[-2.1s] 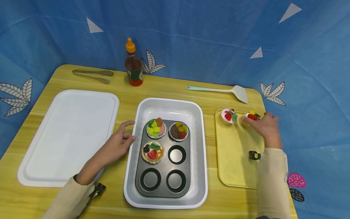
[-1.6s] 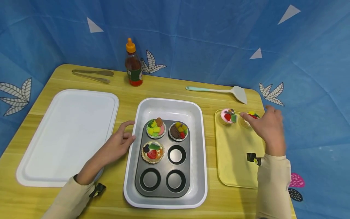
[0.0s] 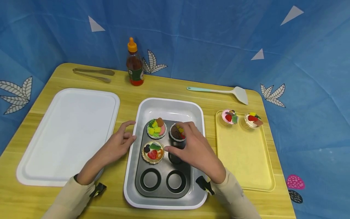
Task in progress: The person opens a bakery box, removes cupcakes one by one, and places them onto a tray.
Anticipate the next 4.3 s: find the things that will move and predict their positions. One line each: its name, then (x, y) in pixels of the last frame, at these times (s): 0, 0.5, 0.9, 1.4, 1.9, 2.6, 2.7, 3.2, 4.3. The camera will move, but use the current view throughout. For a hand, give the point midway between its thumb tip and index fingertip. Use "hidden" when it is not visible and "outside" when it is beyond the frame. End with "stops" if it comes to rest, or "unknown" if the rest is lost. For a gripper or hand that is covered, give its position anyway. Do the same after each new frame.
right hand: (173, 136) (161, 145) (156, 149) (156, 150) (156, 153) stops

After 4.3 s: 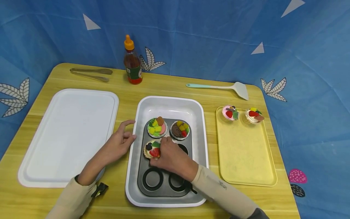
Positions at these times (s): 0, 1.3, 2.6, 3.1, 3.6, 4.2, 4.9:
cream cupcake with strawberry and blackberry: (154, 150) (169, 144) (226, 128) (236, 130) (235, 131) stops
right hand: (158, 151) (172, 145) (223, 129) (234, 132) (233, 134) stops

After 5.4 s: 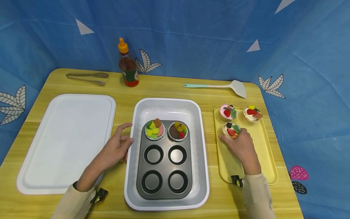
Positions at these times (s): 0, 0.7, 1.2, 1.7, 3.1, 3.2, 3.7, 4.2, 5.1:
right hand: (230, 133) (236, 130) (227, 123) (201, 121) (175, 128) (175, 130) (175, 132) (177, 133) (178, 129)

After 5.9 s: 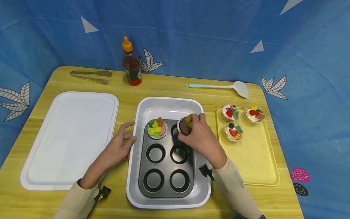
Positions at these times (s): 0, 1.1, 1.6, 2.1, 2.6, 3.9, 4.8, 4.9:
chocolate cupcake with fruit: (186, 125) (226, 121) (250, 120) (263, 125) (262, 129) (257, 132) stops
right hand: (185, 126) (225, 119) (247, 120) (260, 129) (257, 132) (257, 132) (262, 127) (260, 125)

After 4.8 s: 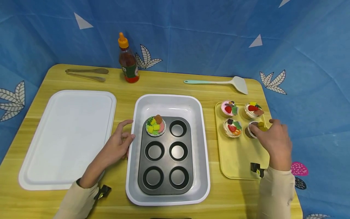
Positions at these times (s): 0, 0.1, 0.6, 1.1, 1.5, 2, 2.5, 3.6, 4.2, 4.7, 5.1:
right hand: (261, 123) (259, 121) (227, 113) (192, 114) (173, 117) (158, 122) (154, 128) (155, 126) (155, 125) (156, 122) (158, 120)

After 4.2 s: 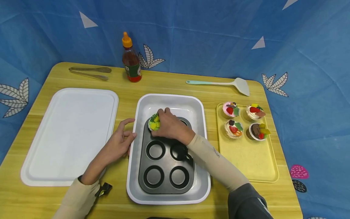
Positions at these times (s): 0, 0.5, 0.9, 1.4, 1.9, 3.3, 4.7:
cupcake with yellow fruit and green leaves: (156, 123) (158, 121) (161, 119) (171, 117) (188, 118) (237, 147) (237, 152)
right hand: (157, 124) (158, 122) (160, 119) (169, 117) (185, 118) (234, 144) (236, 151)

